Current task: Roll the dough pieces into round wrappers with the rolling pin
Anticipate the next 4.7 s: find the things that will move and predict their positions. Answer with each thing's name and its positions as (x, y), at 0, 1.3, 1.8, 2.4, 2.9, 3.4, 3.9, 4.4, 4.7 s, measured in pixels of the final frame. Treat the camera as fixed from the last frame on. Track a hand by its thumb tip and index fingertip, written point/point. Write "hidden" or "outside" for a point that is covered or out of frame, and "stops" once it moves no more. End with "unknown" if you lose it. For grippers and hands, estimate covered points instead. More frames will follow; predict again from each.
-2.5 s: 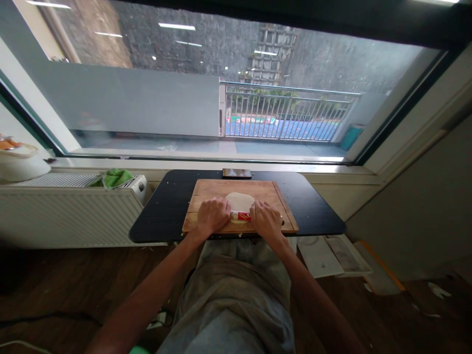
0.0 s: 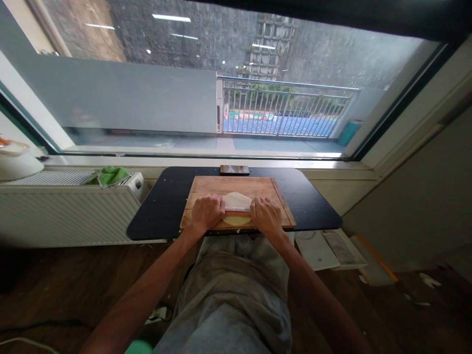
rolling pin with red and white label: (237, 212) (235, 195) (235, 204) (236, 215) (236, 209) (236, 196) (235, 194) (235, 204) (235, 211)
left hand: (222, 197)/(216, 205) (221, 185)/(217, 191) (219, 192)/(215, 199) (217, 199)/(214, 207) (220, 194)/(214, 203) (221, 184)/(216, 192) (222, 184)/(217, 190) (220, 192)/(216, 200) (219, 198)/(216, 205)
right hand: (252, 201)/(253, 206) (250, 190)/(249, 190) (250, 194)/(251, 199) (251, 203)/(252, 209) (252, 201)/(249, 201) (250, 191)/(249, 192) (251, 189)/(249, 190) (249, 194)/(250, 199) (250, 200)/(250, 205)

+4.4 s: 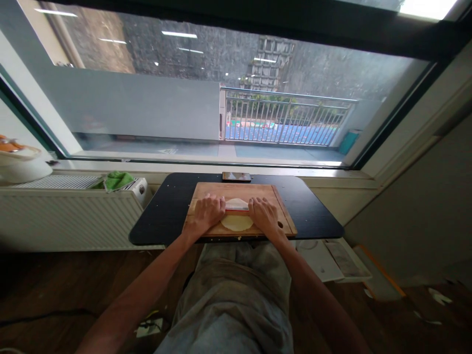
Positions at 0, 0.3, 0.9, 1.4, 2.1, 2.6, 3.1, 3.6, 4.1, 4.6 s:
rolling pin with red and white label: (236, 210) (237, 218) (237, 221) (237, 208) (235, 197) (235, 205) (235, 217) (234, 220) (233, 211) (233, 204)
left hand: (222, 198)/(218, 206) (221, 204)/(217, 212) (220, 206)/(215, 215) (221, 196)/(214, 206) (221, 187)/(217, 194) (220, 195)/(218, 200) (217, 210)/(214, 211) (217, 212)/(215, 211) (219, 201)/(218, 197) (222, 192)/(219, 191)
right hand: (250, 201)/(251, 206) (251, 206)/(252, 212) (253, 208)/(251, 213) (251, 201)/(250, 201) (248, 191)/(248, 194) (248, 195)/(249, 200) (250, 208)/(251, 212) (249, 212)/(249, 209) (247, 201)/(248, 200) (245, 193)/(246, 194)

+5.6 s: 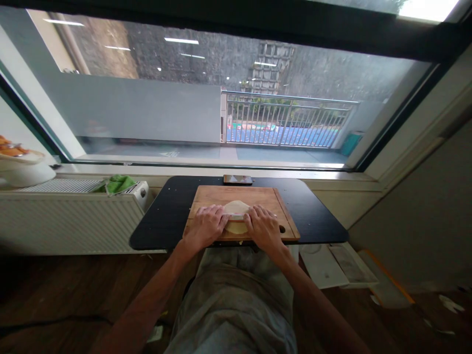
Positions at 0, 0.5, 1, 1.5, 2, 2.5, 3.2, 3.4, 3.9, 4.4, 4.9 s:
rolling pin with red and white label: (235, 217) (237, 220) (236, 211) (237, 203) (237, 203) (238, 219) (238, 207) (237, 202) (237, 205) (236, 214) (236, 206)
left hand: (227, 215)/(224, 213) (229, 226)/(227, 211) (234, 216)/(231, 203) (238, 207)/(234, 195) (237, 209)/(232, 202) (231, 228)/(231, 216) (236, 210)/(233, 202) (236, 204)/(233, 199) (229, 208)/(227, 202) (224, 219)/(220, 212) (229, 208)/(224, 202)
right hand: (246, 214)/(248, 213) (243, 223)/(248, 206) (239, 214)/(243, 200) (239, 206)/(242, 195) (240, 208)/(243, 199) (243, 229)/(247, 214) (239, 209)/(243, 202) (240, 203)/(240, 198) (248, 209)/(244, 200) (254, 221)/(248, 209) (253, 209)/(245, 201)

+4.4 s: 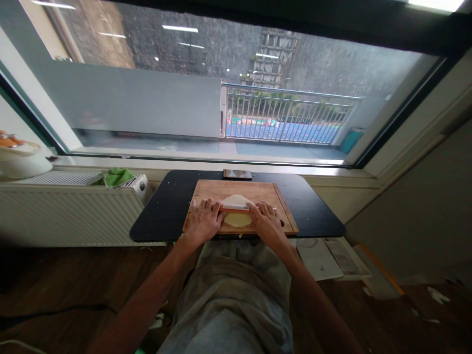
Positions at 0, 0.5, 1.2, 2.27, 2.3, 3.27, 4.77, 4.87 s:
rolling pin with red and white label: (235, 208) (236, 200) (236, 197) (236, 209) (237, 209) (251, 186) (237, 204) (236, 206)
left hand: (224, 213)/(220, 206) (229, 202)/(224, 196) (228, 198)/(224, 193) (223, 208)/(224, 202) (222, 206)/(224, 201) (237, 201)/(230, 203) (222, 203)/(222, 200) (221, 206)/(221, 203)
right hand: (253, 215)/(247, 203) (252, 203)/(245, 196) (250, 196)/(245, 193) (251, 212)/(249, 207) (251, 210)/(249, 207) (261, 194)/(263, 194) (251, 205)/(245, 198) (251, 207)/(243, 201)

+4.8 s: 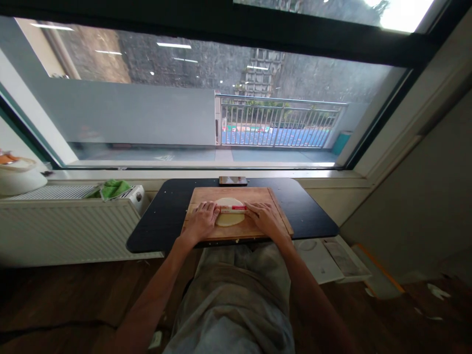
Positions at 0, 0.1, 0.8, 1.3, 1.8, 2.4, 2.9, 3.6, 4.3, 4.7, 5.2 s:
rolling pin with red and white label: (233, 209) (233, 212) (232, 212) (232, 209) (233, 216) (234, 210) (234, 209) (234, 218) (234, 220) (233, 214) (233, 213)
left hand: (218, 209)/(218, 207) (218, 212)/(218, 209) (220, 212)/(222, 206) (220, 208)/(223, 204) (211, 225)/(223, 215) unknown

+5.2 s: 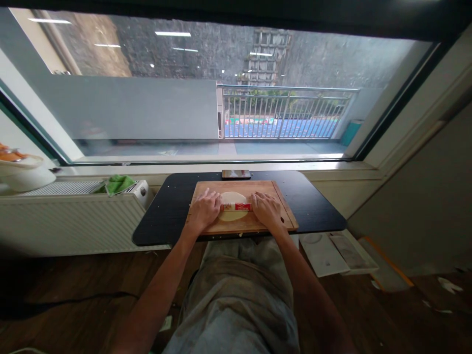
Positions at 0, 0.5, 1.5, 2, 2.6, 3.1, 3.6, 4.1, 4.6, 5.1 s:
rolling pin with red and white label: (236, 207) (237, 215) (236, 207) (236, 213) (236, 215) (237, 211) (237, 219) (237, 213) (236, 219) (236, 211)
left hand: (220, 197)/(221, 196) (220, 210)/(221, 203) (219, 199)/(219, 196) (220, 209)/(220, 204) (220, 214)/(220, 209) (224, 208)/(221, 202) (222, 221)/(222, 210) (226, 213)/(225, 206) (227, 225)/(225, 210) (226, 213)/(224, 202)
right hand: (253, 196)/(251, 200) (254, 206)/(250, 202) (250, 196)/(249, 201) (251, 204)/(248, 202) (253, 206)/(248, 202) (251, 199)/(248, 200) (255, 213)/(253, 203) (251, 201)/(248, 202) (250, 217)/(249, 207) (246, 211)/(247, 203)

